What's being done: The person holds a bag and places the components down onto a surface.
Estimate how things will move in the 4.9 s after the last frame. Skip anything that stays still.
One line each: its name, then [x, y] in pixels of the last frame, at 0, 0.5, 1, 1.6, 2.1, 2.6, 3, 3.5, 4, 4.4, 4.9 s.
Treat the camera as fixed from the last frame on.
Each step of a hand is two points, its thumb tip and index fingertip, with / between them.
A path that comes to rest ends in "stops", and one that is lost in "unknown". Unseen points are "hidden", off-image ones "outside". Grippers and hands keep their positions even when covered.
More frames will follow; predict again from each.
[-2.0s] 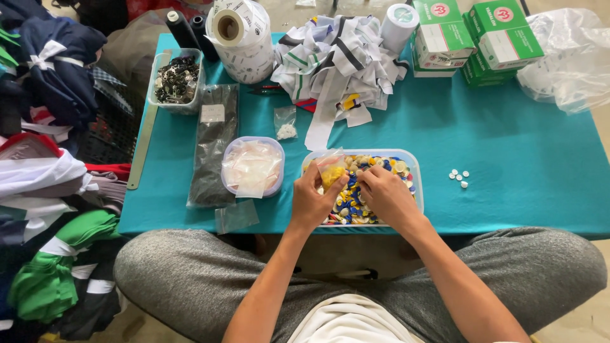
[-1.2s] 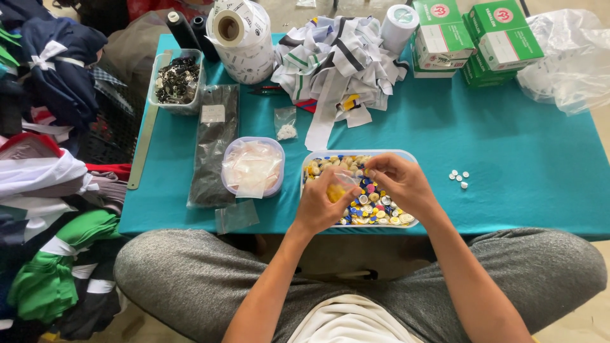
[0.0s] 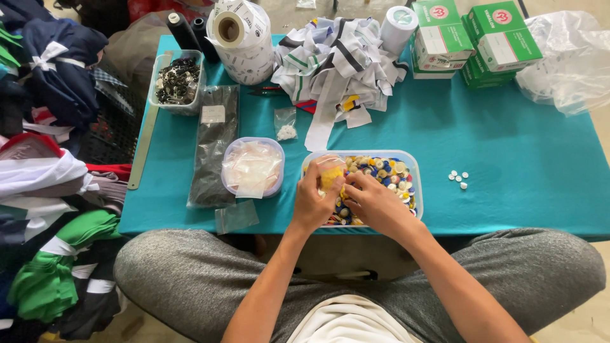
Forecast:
small clear zip bag of yellow buttons: [331, 172] [330, 174] [331, 175] [332, 176] [346, 188] [346, 192] [353, 189] [352, 184] [338, 174] stops
left hand: [344, 171]/[333, 171] [341, 175]/[335, 163] [342, 176]/[336, 160] [344, 176]/[337, 160] [361, 191]/[358, 179] [367, 196]/[360, 185] [363, 204]/[356, 190] [360, 194]/[354, 181] [352, 178]/[343, 169] [353, 180]/[343, 174] [357, 179]/[343, 178]
right hand: [347, 200]/[339, 190] [351, 194]/[346, 190] [365, 180]/[357, 167] [371, 181]/[362, 176] [367, 181]/[367, 170] [359, 193]/[353, 183] [368, 185]/[361, 181] [374, 177]/[365, 166] [373, 189]/[365, 185] [361, 194]/[362, 190] [353, 193]/[364, 192]

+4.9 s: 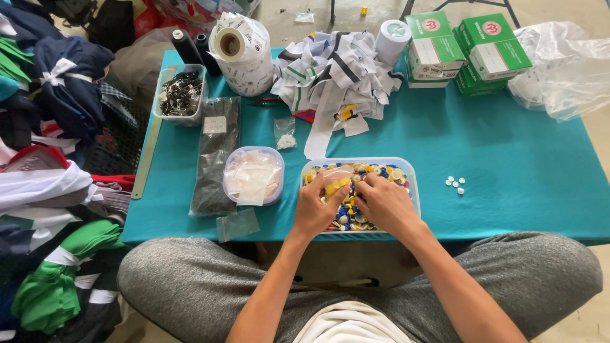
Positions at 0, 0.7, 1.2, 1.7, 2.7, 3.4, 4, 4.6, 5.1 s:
small clear zip bag of yellow buttons: [336, 184] [337, 184] [337, 190] [346, 198] [336, 186] [334, 186] [341, 193] [345, 198] [341, 183]
left hand: [354, 185]/[341, 184] [353, 185]/[342, 183] [360, 191]/[344, 184] [367, 202]/[357, 192] [358, 189]/[341, 185] [354, 182]/[341, 177] [360, 196]/[352, 183] [363, 202]/[358, 192] [359, 195]/[342, 183]
right hand: [351, 200]/[363, 198] [354, 198]/[360, 197] [368, 176]/[364, 172] [362, 186]/[358, 180] [357, 207]/[359, 205] [373, 177]/[363, 171] [370, 180]/[363, 172] [363, 188]/[355, 180] [358, 200]/[353, 181]

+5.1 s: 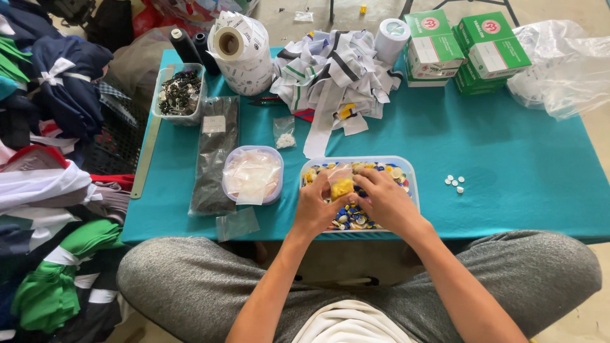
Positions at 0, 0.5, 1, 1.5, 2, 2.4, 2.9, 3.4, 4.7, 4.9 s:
small clear zip bag of yellow buttons: [340, 183] [339, 181] [330, 179] [330, 179] [330, 180] [328, 185] [329, 184] [330, 187] [339, 184] [334, 181]
left hand: [359, 195]/[342, 183] [354, 190]/[340, 176] [346, 184]/[333, 176] [349, 181]/[334, 174] [347, 181]/[334, 174] [348, 183]/[333, 168] [348, 182]/[335, 167] [352, 187]/[339, 170] [355, 194]/[344, 176] [349, 185]/[343, 171]
right hand: [357, 199]/[352, 180] [365, 187]/[355, 175] [368, 180]/[362, 170] [372, 175]/[365, 168] [372, 175]/[366, 163] [368, 185]/[362, 174] [371, 194]/[371, 192] [367, 183]/[368, 179] [369, 179]/[361, 167] [365, 187]/[358, 177]

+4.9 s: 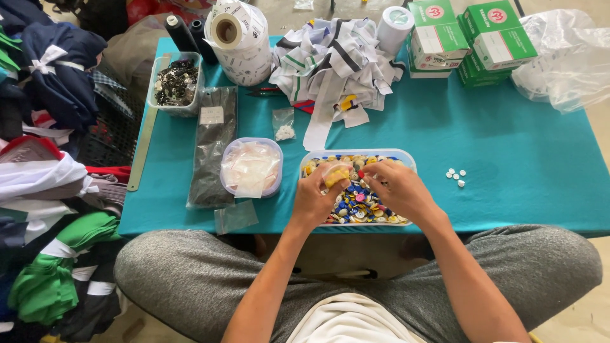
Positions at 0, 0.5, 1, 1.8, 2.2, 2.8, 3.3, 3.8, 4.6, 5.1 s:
left hand: [351, 178]/[344, 164] [347, 181]/[341, 175] [337, 171]/[329, 153] [357, 185]/[342, 164] [357, 187]/[348, 174] [361, 190]/[349, 169] [346, 176]/[332, 167] [351, 176]/[332, 156] [348, 175]/[330, 151] [360, 187]/[348, 168]
right hand: [367, 180]/[360, 170] [366, 180]/[359, 171] [356, 180]/[348, 173] [353, 188]/[359, 184] [367, 172]/[367, 161] [368, 172]/[361, 163] [347, 203]/[350, 192] [363, 177]/[354, 168] [357, 187]/[355, 180] [365, 182]/[359, 176]

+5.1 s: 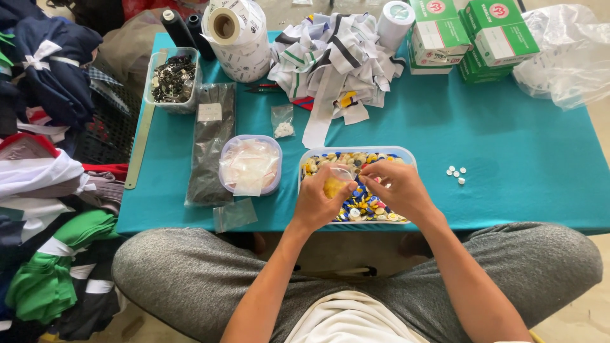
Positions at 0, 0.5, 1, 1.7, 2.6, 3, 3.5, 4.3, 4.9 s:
small clear zip bag of yellow buttons: [336, 183] [345, 191] [348, 187] [343, 176] [333, 171] [333, 172] [334, 171] [339, 181] [350, 190]
left hand: [360, 185]/[347, 166] [365, 195]/[357, 178] [366, 197]/[361, 175] [355, 186]/[345, 177] [347, 173]/[335, 172] [347, 173]/[335, 173] [346, 172]/[335, 174] [362, 182]/[351, 168] [369, 197]/[362, 177]
right hand: [365, 180]/[359, 174] [359, 182]/[355, 176] [362, 185]/[357, 179] [359, 195]/[356, 184] [373, 178]/[360, 168] [370, 188]/[356, 171] [374, 184]/[359, 172] [374, 181]/[361, 178] [365, 183]/[359, 176]

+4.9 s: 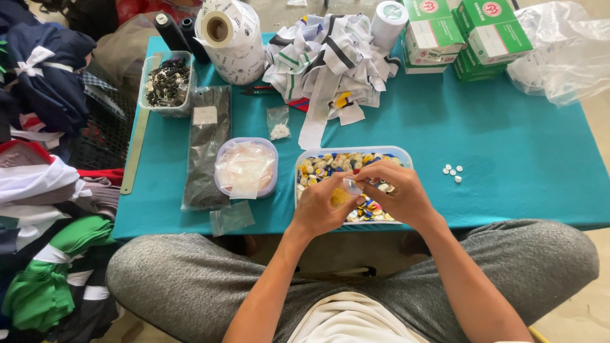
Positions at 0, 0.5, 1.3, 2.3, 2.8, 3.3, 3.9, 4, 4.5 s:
small clear zip bag of yellow buttons: [344, 192] [345, 187] [347, 180] [333, 177] [331, 177] [334, 179] [335, 183] [335, 183] [342, 187]
left hand: [364, 199]/[357, 179] [360, 199]/[356, 180] [357, 188]/[347, 187] [349, 181]/[336, 163] [347, 180]/[335, 161] [352, 181]/[337, 161] [356, 187]/[344, 164] [357, 188]/[344, 166] [360, 193]/[351, 172]
right hand: [359, 185]/[354, 179] [362, 187]/[358, 182] [373, 173]/[365, 162] [365, 178]/[357, 167] [375, 177]/[361, 161] [368, 181]/[360, 171] [363, 174]/[360, 162] [363, 175]/[362, 162] [365, 171]/[366, 164]

